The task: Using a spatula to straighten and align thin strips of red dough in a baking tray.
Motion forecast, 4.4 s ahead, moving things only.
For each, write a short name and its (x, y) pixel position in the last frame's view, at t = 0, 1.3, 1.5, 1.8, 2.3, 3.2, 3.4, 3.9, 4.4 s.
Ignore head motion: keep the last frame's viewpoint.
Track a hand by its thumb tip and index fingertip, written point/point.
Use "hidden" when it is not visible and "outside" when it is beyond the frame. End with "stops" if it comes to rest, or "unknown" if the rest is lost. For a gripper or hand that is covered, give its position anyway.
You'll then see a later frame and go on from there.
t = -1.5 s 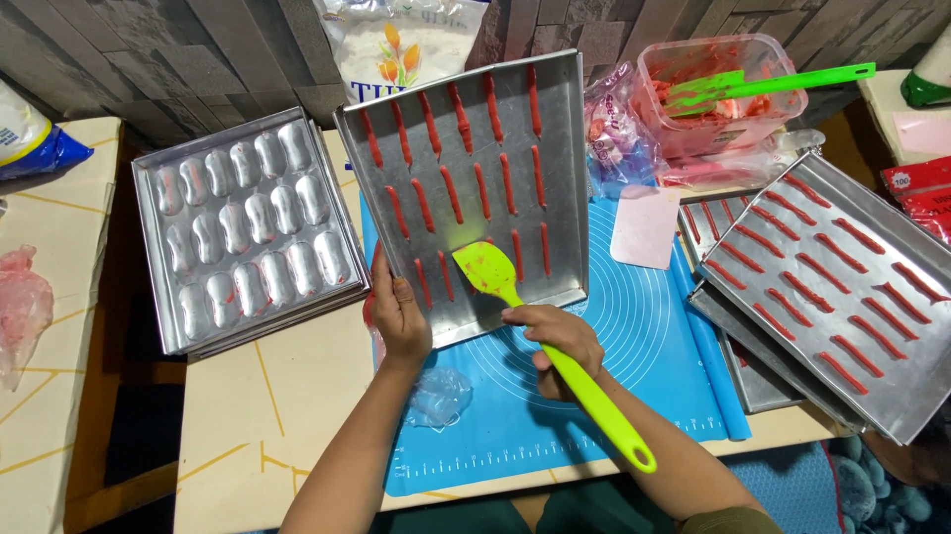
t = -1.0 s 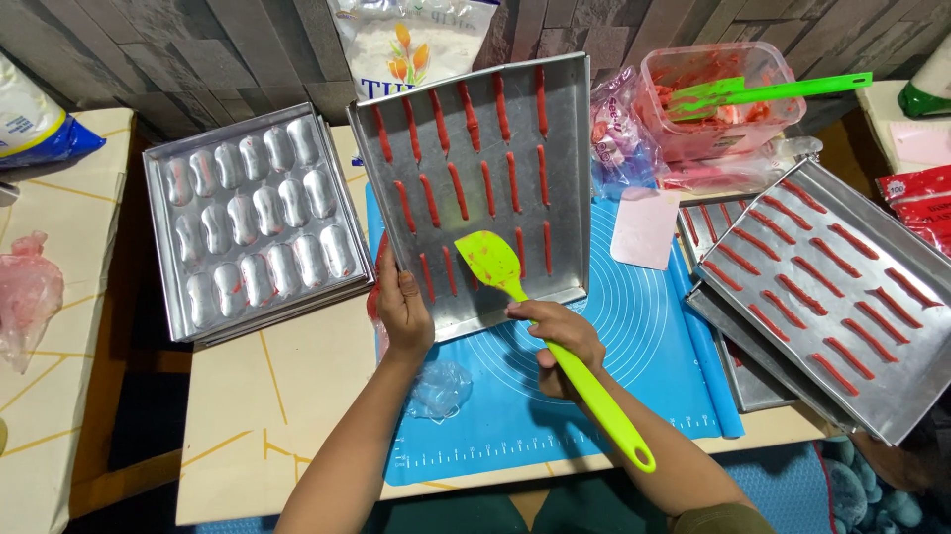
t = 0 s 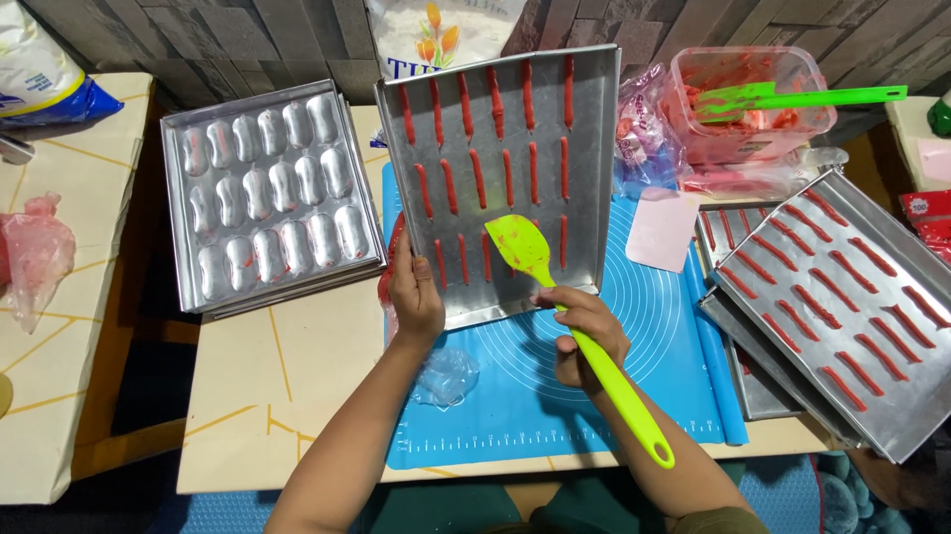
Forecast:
lime-yellow silicone spatula: (576, 329) (553, 339) (554, 338) (553, 341) (553, 340) (527, 343) (509, 346) (550, 342) (572, 331)
right hand: (557, 349)/(555, 320) (534, 366)/(528, 332) (538, 364)/(533, 332) (538, 367)/(530, 332) (538, 370)/(531, 333) (512, 377)/(504, 336) (494, 383)/(488, 342) (529, 362)/(525, 331) (556, 345)/(550, 318)

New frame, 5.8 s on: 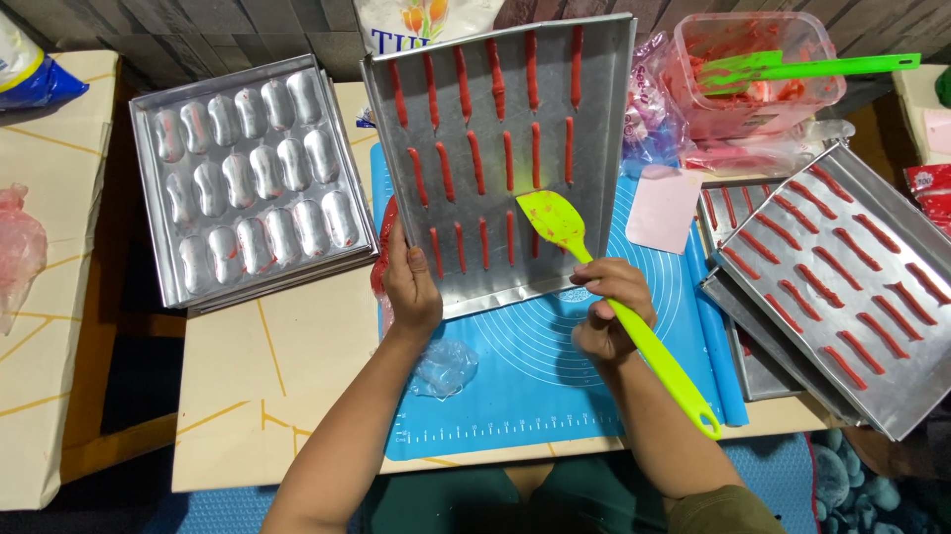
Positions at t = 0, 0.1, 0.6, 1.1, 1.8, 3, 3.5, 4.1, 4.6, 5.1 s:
metal baking tray with red dough strips: (502, 166) (502, 166) (497, 171) (493, 175) (495, 178) (491, 179) (500, 181) (506, 183) stops
lime-yellow silicone spatula: (617, 304) (617, 300) (620, 298) (689, 296) (632, 292) (706, 290) (682, 271) (675, 271) (676, 276) (675, 280)
right hand: (602, 312)/(589, 289) (603, 309)/(590, 286) (606, 307)/(593, 283) (686, 303)/(660, 283) (620, 292)/(605, 288) (710, 295)/(689, 277) (686, 290)/(672, 263) (672, 287)/(667, 262) (676, 294)/(669, 265) (676, 301)/(669, 270)

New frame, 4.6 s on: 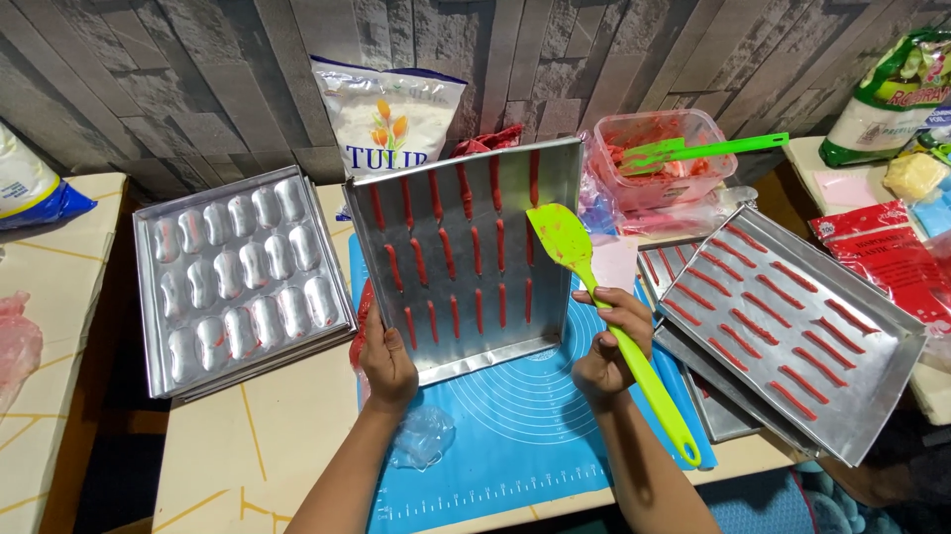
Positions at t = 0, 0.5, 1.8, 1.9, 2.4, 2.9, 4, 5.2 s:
metal baking tray with red dough strips: (468, 260) (470, 261) (452, 261) (452, 260) (446, 258) (446, 258) (470, 266) (473, 266)
lime-yellow silicone spatula: (611, 323) (610, 326) (685, 258) (662, 251) (644, 275) (655, 256) (554, 345) (554, 349)
right hand: (612, 339)/(604, 314) (612, 345)/(605, 319) (674, 265)/(665, 249) (645, 248)/(639, 236) (634, 262)/(622, 260) (637, 244)/(643, 233) (541, 355)/(538, 328) (532, 339)/(531, 319)

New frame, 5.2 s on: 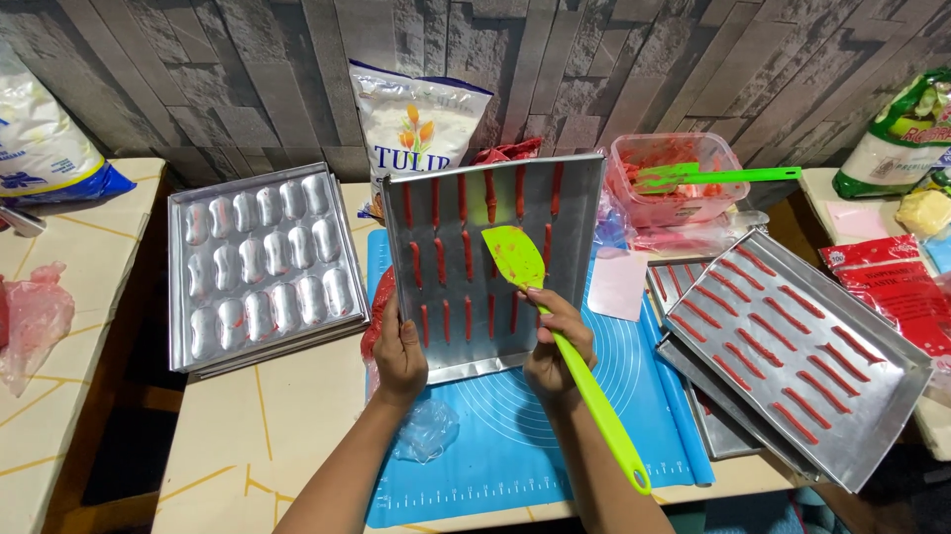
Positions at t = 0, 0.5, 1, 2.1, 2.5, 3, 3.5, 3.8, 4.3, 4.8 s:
metal baking tray with red dough strips: (489, 267) (493, 268) (498, 268) (502, 267) stops
lime-yellow silicone spatula: (565, 347) (566, 348) (568, 349) (536, 357) (541, 356) (552, 357) (540, 358) (515, 370) stops
right hand: (544, 336)/(544, 317) (548, 339)/(550, 320) (545, 339)/(549, 320) (519, 362)/(521, 336) (523, 362)/(524, 335) (534, 364)/(538, 337) (522, 366)/(526, 340) (491, 380)/(494, 351) stops

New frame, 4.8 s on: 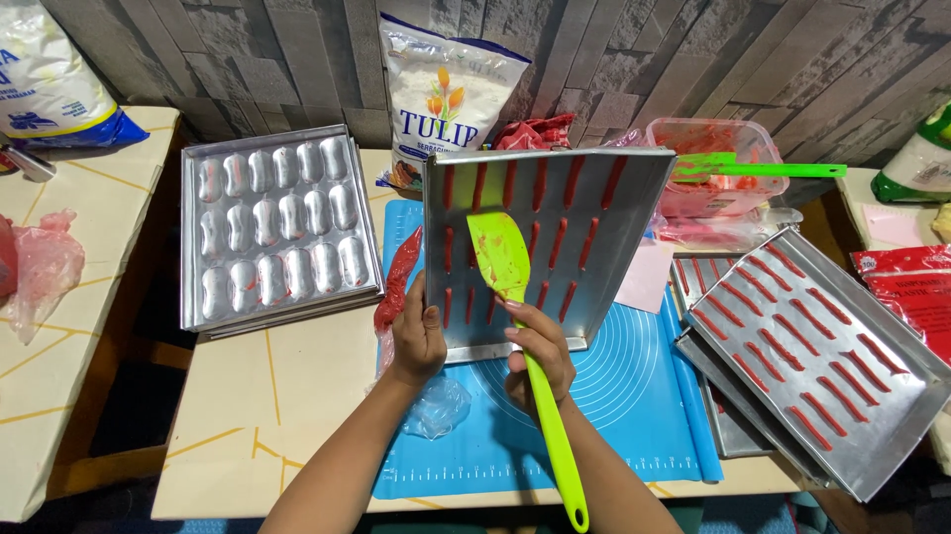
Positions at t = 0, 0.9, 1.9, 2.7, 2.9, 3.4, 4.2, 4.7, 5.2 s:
metal baking tray with red dough strips: (533, 252) (529, 253) (503, 249) (517, 258) (518, 260) (524, 257) stops
lime-yellow silicone spatula: (532, 357) (563, 363) (668, 260) (628, 351) (587, 358) (511, 352) (517, 350) (518, 350) (632, 345)
right hand: (510, 370)/(512, 335) (539, 371)/(543, 338) (657, 242)/(653, 231) (610, 336)/(599, 314) (559, 344)/(544, 314) (473, 348)/(473, 319) (479, 345)/(482, 317) (481, 344)/(483, 316) (610, 369)/(577, 312)

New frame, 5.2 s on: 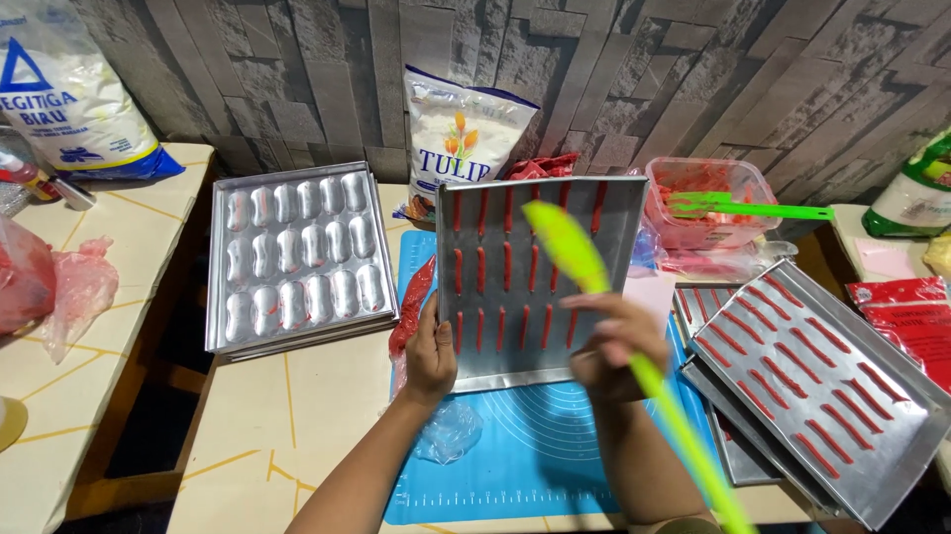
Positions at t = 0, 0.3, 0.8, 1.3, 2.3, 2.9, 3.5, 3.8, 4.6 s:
lime-yellow silicone spatula: (639, 360) (849, 286) (762, 269) (836, 276) (721, 319) (689, 330) (682, 327) (651, 334) (652, 328)
right hand: (619, 382)/(586, 330) (852, 263)/(828, 260) (759, 254)/(766, 254) (837, 255)/(844, 250) (695, 292)/(677, 279) (687, 328)/(665, 293) (665, 322)/(637, 291) (625, 328)/(609, 300) (628, 324)/(611, 294)

